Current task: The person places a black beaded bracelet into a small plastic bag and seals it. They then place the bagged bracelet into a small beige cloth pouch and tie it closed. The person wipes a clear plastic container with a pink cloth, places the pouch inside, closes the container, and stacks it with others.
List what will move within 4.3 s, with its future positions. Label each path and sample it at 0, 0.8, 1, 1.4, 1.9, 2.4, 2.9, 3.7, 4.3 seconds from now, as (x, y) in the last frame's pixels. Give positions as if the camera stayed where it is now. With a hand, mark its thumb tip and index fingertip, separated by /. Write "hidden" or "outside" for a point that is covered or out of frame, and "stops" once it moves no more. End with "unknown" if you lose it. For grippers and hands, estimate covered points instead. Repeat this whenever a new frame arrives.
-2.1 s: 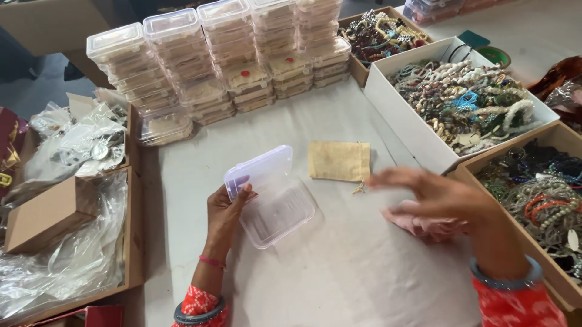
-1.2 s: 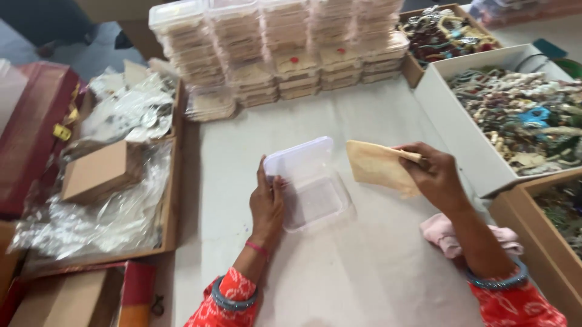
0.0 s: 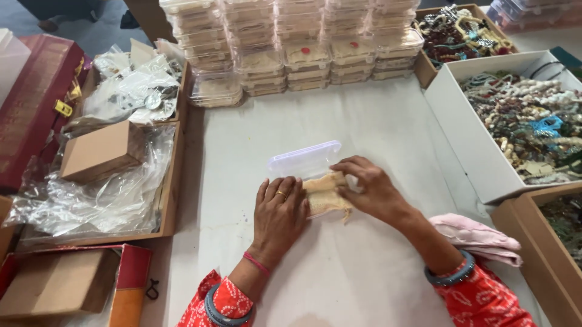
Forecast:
beige cloth drawstring pouch: (322, 194) (324, 186) (322, 186) (311, 181) (317, 182) (314, 185) stops
left hand: (306, 200)/(300, 179) (324, 208)/(319, 187) (327, 207)/(320, 188) (324, 211)/(326, 191) (332, 215)/(329, 195) (328, 212)/(326, 196) (325, 211)/(327, 198) (324, 214)/(324, 200) (331, 212)/(329, 192)
right hand: (339, 189)/(334, 166) (355, 195)/(350, 187) (344, 187)/(344, 183) (369, 145)/(390, 115) (346, 181)/(337, 165) (353, 184)/(344, 173) (350, 194)/(348, 189) (336, 206)/(340, 201) (341, 182)/(336, 174)

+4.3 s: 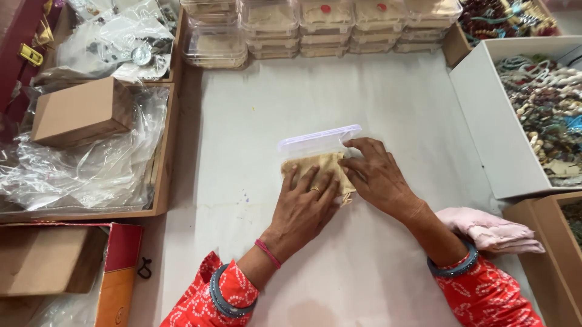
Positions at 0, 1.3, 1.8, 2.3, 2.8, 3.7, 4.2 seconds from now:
clear plastic container with hinged lid: (320, 165) (313, 167) (313, 170) (319, 170) (314, 168) (315, 170) (323, 177)
beige cloth drawstring pouch: (318, 174) (318, 178) (320, 179) (325, 178) (320, 177) (317, 179) (325, 184)
left hand: (336, 203)/(335, 182) (337, 218)/(327, 192) (334, 213)/(312, 181) (329, 206)/(314, 178) (330, 212)/(312, 184) (328, 211)/(320, 187) (291, 192)/(271, 162)
right hand: (347, 171)/(342, 162) (346, 190)/(339, 161) (345, 186)/(338, 161) (345, 191)/(343, 158) (340, 189)/(337, 160) (343, 181)/(341, 161) (362, 155)/(351, 134)

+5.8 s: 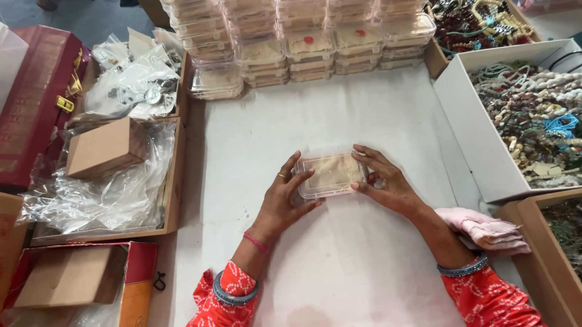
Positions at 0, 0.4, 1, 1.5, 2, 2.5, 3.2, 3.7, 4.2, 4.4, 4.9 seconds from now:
clear plastic container with hinged lid: (331, 174) (329, 176) (330, 179) (331, 180) (337, 176) (332, 180) (207, 88) (214, 75) (214, 75) (196, 60) (205, 69)
beige cloth drawstring pouch: (331, 174) (329, 175) (330, 179) (331, 180) (338, 177) (333, 181) (208, 88) (214, 76) (214, 76) (195, 61) (205, 70)
left hand: (319, 206)/(313, 171) (318, 203)/(311, 172) (319, 206)/(311, 176) (319, 207)/(312, 176) (324, 209)/(308, 162) (322, 211)/(302, 155) (227, 118)/(160, 86) (206, 100)/(178, 51) (207, 96)/(174, 52) (195, 81)/(157, 49) (204, 95)/(166, 61)
right hand: (353, 186)/(352, 155) (352, 187)/(350, 156) (354, 188)/(352, 157) (355, 189)/(352, 158) (402, 156)/(418, 136) (421, 147)/(468, 120) (362, 166)/(380, 135) (363, 174)/(373, 144) (358, 175)/(366, 150) (359, 174)/(366, 149) (354, 173)/(359, 153)

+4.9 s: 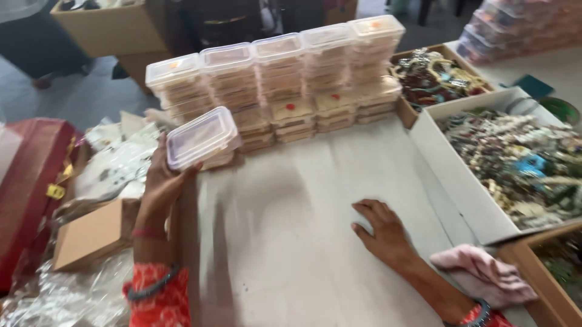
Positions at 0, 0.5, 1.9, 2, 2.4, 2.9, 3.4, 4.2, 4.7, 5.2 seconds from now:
clear plastic container with hinged lid: (202, 138) (190, 153) (199, 142) (206, 139) (223, 155) (241, 159) (207, 137) (203, 146) stops
beige cloth drawstring pouch: (203, 140) (191, 155) (200, 144) (207, 140) (223, 155) (241, 159) (207, 137) (204, 147) stops
left hand: (202, 163)/(164, 134) (197, 183)/(151, 160) (202, 166)/(156, 136) (202, 163)/(158, 131) (211, 187)/(170, 150) (182, 178)/(166, 152) (188, 180)/(165, 149) (200, 179)/(182, 144) (184, 165)/(183, 146) (181, 167)/(184, 147)
right hand: (355, 224)/(356, 204) (280, 199)/(272, 178) (254, 150)/(247, 139) (248, 139)/(244, 137) (246, 156)/(248, 145) (259, 163)/(265, 149) (227, 141)/(231, 138) (254, 148)/(249, 129) (260, 150)/(249, 123) (278, 157)/(270, 133)

